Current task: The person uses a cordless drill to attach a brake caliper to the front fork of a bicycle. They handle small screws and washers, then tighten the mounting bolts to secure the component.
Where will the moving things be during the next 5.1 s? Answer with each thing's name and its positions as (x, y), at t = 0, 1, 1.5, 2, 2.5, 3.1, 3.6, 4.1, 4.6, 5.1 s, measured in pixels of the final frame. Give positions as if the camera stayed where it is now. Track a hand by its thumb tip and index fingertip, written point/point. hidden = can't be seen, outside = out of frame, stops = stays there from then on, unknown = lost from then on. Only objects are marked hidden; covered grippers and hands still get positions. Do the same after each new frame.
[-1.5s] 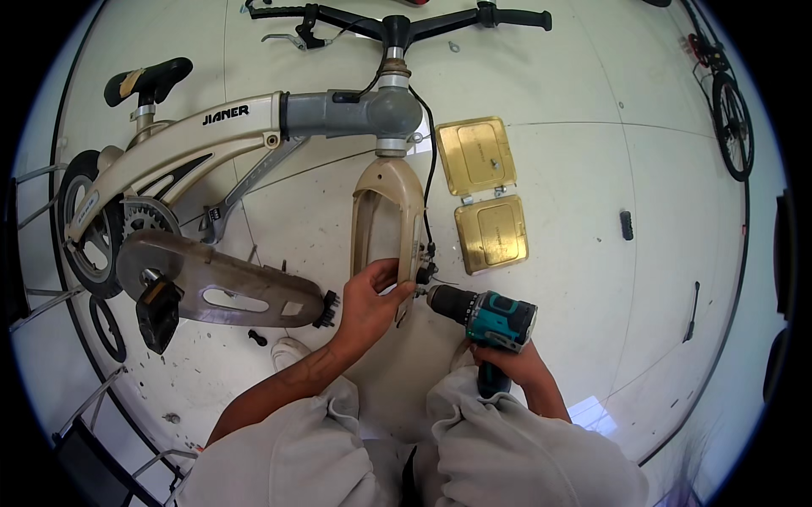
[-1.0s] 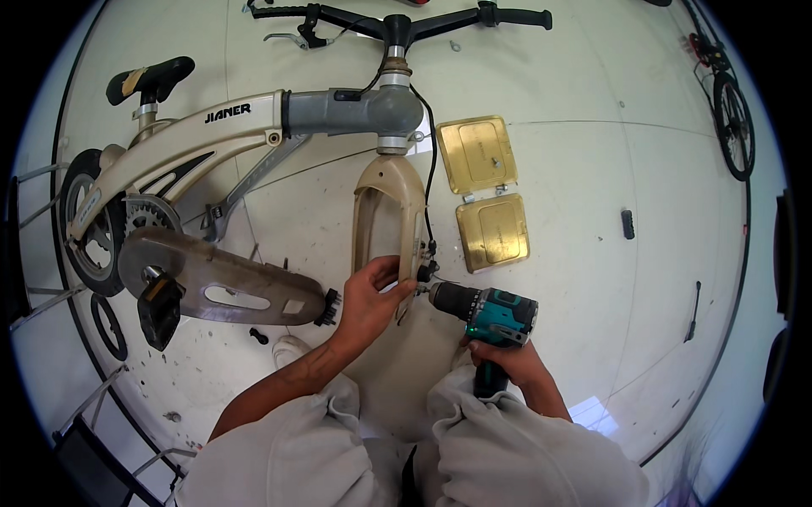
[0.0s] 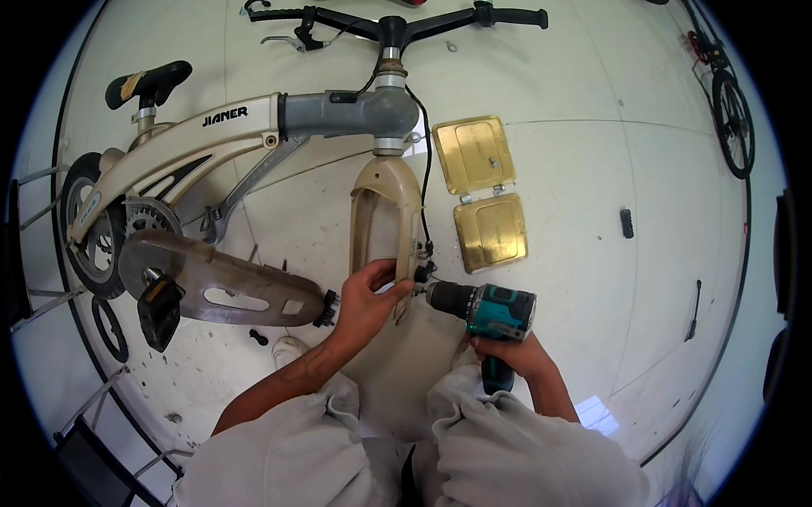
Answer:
teal and black cordless drill: (492, 312) (497, 315) (527, 300) (323, 382) (344, 398) (387, 380) (384, 392) (368, 410) stops
short metal driver bit: (420, 290) (425, 291) (441, 263) hidden hidden hidden hidden hidden (319, 377) (312, 371)
left hand: (410, 283)/(406, 266) (409, 283)/(404, 278) (396, 301)/(390, 275) (219, 341)/(247, 336) (281, 369)/(292, 369) (332, 341)/(345, 340) (324, 355)/(339, 350) (327, 401)/(335, 376) (327, 389)/(331, 377) (309, 387)/(313, 376)
right hand: (475, 345)/(475, 331) (478, 348)/(476, 334) (500, 333)/(500, 310) (348, 420)/(307, 369) (368, 414)/(336, 370) (402, 401)/(391, 374) (417, 386)/(389, 362) (401, 387)/(367, 367) (394, 398)/(355, 363) (389, 412)/(366, 364)

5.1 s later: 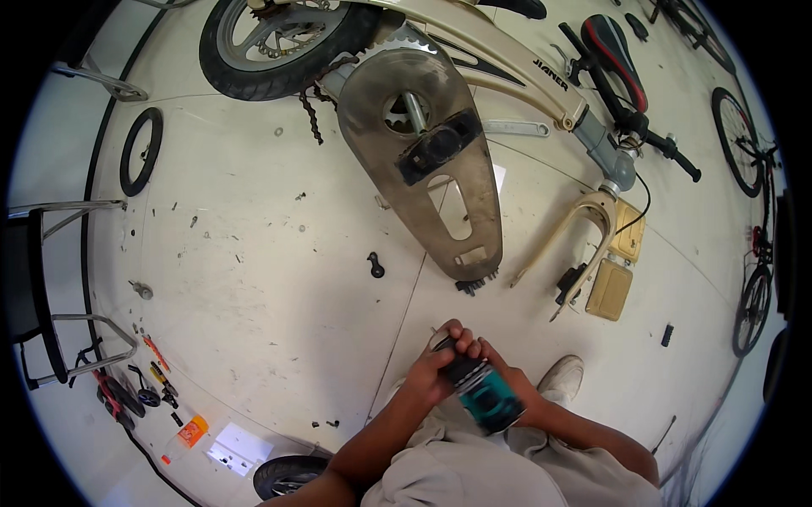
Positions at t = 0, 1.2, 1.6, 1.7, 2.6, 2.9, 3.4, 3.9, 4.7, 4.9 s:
teal and black cordless drill: (482, 390) (487, 380) (467, 392) (469, 386) (471, 387) (470, 386) (486, 374) (481, 377) (473, 382) (473, 382)
black bit holder strip: (475, 284) (475, 284) (475, 284) (475, 284) (475, 284) (475, 284) (475, 284) (484, 282) (489, 334) (505, 349)
short metal driver bit: (434, 330) (444, 306) (441, 314) (441, 316) (435, 332) (431, 328) (450, 299) (462, 295) (454, 309) (454, 309)
left hand: (452, 343)/(456, 333) (448, 327)/(465, 301) (459, 340)/(456, 333) (445, 330)/(455, 323) (429, 324)/(447, 328) (426, 323)/(440, 328) (460, 305)/(456, 294) (475, 303)/(464, 292) (482, 359)/(470, 333) (497, 374)/(495, 339)
right hand: (481, 403)/(480, 347) (474, 396)/(490, 329) (493, 375)/(479, 337) (494, 379)/(484, 335) (498, 378)/(488, 339) (498, 378)/(487, 338) (514, 379)/(509, 335) (509, 381)/(502, 342) (487, 348)/(486, 334) (500, 358)/(498, 346)

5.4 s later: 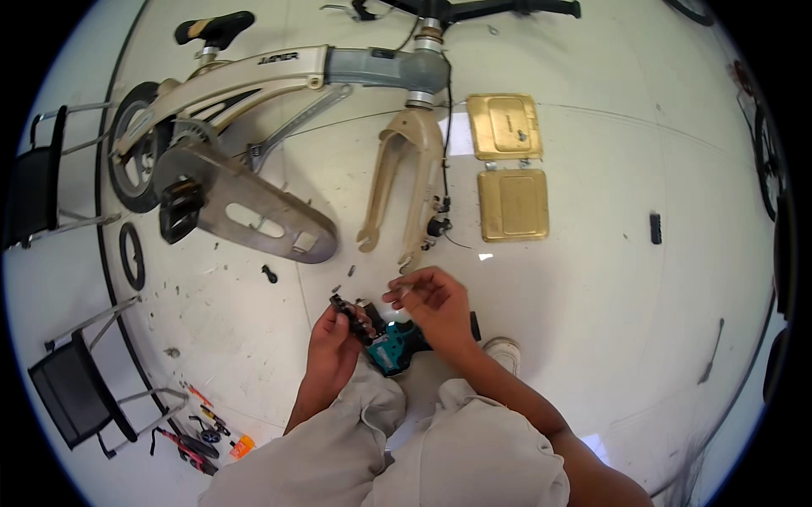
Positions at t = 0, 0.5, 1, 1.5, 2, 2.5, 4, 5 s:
black bit holder strip: (351, 318) (373, 284) (374, 287) (369, 287) (378, 290) (384, 293) (327, 319) (365, 302)
short metal driver bit: (405, 288) (440, 249) (437, 248) (448, 259) (405, 274) (394, 282) hidden hidden
left hand: (346, 314)/(355, 312) (362, 282)/(378, 282) (371, 283)/(385, 281) (364, 284)/(376, 281) (371, 291)/(383, 280) (380, 297)/(390, 283) (330, 316)/(338, 307) (353, 297)/(364, 294)
right hand: (406, 288)/(405, 282) (448, 260)/(451, 250) (449, 255)/(448, 246) (451, 267)/(454, 260) (415, 282)/(409, 267) (401, 287)/(401, 277) (324, 218)/(312, 215) (451, 252)/(451, 244)

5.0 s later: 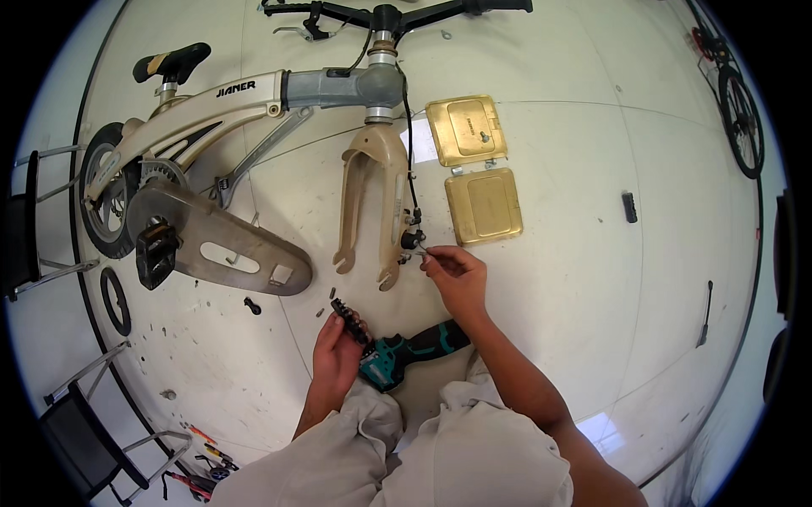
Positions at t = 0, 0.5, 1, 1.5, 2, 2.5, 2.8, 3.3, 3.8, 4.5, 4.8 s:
teal and black cordless drill: (388, 359) (388, 359) (388, 359) (388, 359) (388, 359) (388, 359) (388, 359) (383, 360) (385, 374) (398, 359) (411, 377)
black bit holder strip: (350, 322) (345, 320) (351, 319) (304, 322) stops
short metal driver bit: (420, 253) (412, 258) (413, 258) (428, 284) (422, 270) (421, 253) (421, 279) (292, 334) (317, 319) (330, 302) (337, 324)
left hand: (337, 318)/(347, 314) (334, 318)/(344, 314) (339, 318)/(349, 312) (302, 321)/(301, 313) (323, 318)/(314, 305) (408, 264)/(411, 254) (411, 289)/(414, 266) (299, 334)/(303, 328) (308, 317)/(322, 313) (310, 306)/(323, 307) (320, 315)/(340, 318)
right hand: (428, 261)/(427, 253) (421, 266)/(423, 257) (423, 266)/(423, 255) (429, 292)/(435, 265) (425, 278)/(434, 269) (426, 258)/(425, 256) (428, 286)/(429, 275) (414, 350)/(391, 333) (420, 364)/(394, 339) (404, 356)/(396, 314) (413, 355)/(404, 328)

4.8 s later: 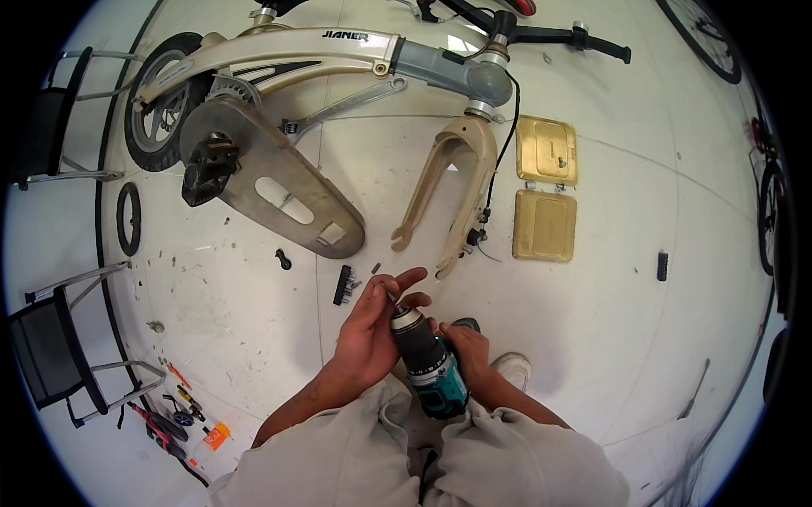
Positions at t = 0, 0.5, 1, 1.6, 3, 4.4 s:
short metal driver bit: (392, 298) (410, 318) (411, 320) (410, 321) (416, 325) (396, 325)
left hand: (377, 284)/(397, 293) (397, 303)/(412, 314) (399, 306)/(413, 319) (399, 310)/(414, 321) (405, 317)/(418, 320) (384, 308)/(401, 324)
right hand: (441, 350)/(442, 321) (440, 362)/(445, 338) (438, 363)/(443, 339) (439, 363)/(444, 339) (434, 362)/(445, 339) (437, 360)/(438, 335)

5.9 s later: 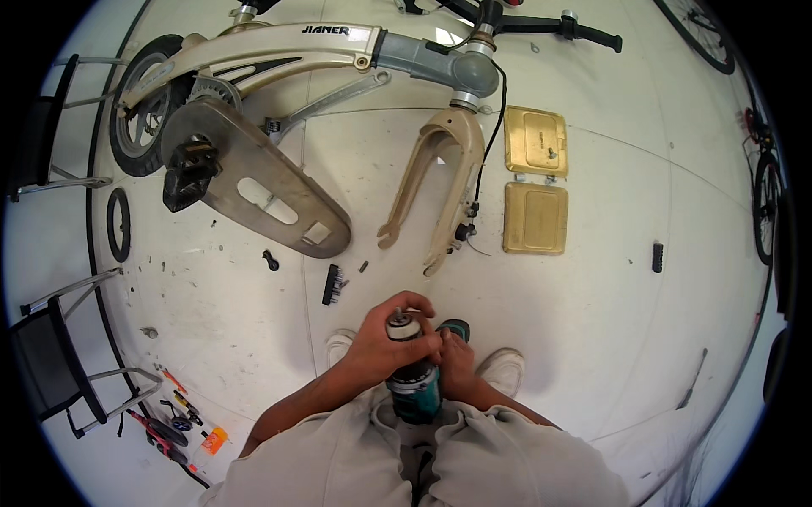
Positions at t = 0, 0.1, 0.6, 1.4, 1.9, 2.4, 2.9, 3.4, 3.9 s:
short metal driver bit: (398, 313) (379, 308) (400, 312) (412, 296) (408, 312) (390, 294) (390, 299) (401, 311) (408, 315)
left hand: (441, 341)/(434, 315) (415, 330)/(403, 299) (398, 362)/(432, 289) (406, 345)/(422, 293) (397, 306)/(412, 303) (375, 285)/(401, 291) (372, 288)/(399, 296) (386, 297)/(410, 308) (393, 301)/(415, 313)
right hand: (428, 353)/(434, 332) (421, 352)/(425, 330) (431, 351)/(439, 329) (432, 346)/(443, 318) (431, 349)/(443, 325) (436, 350)/(445, 327) (434, 355)/(439, 325) (435, 357)/(439, 330) (436, 357)/(439, 333)

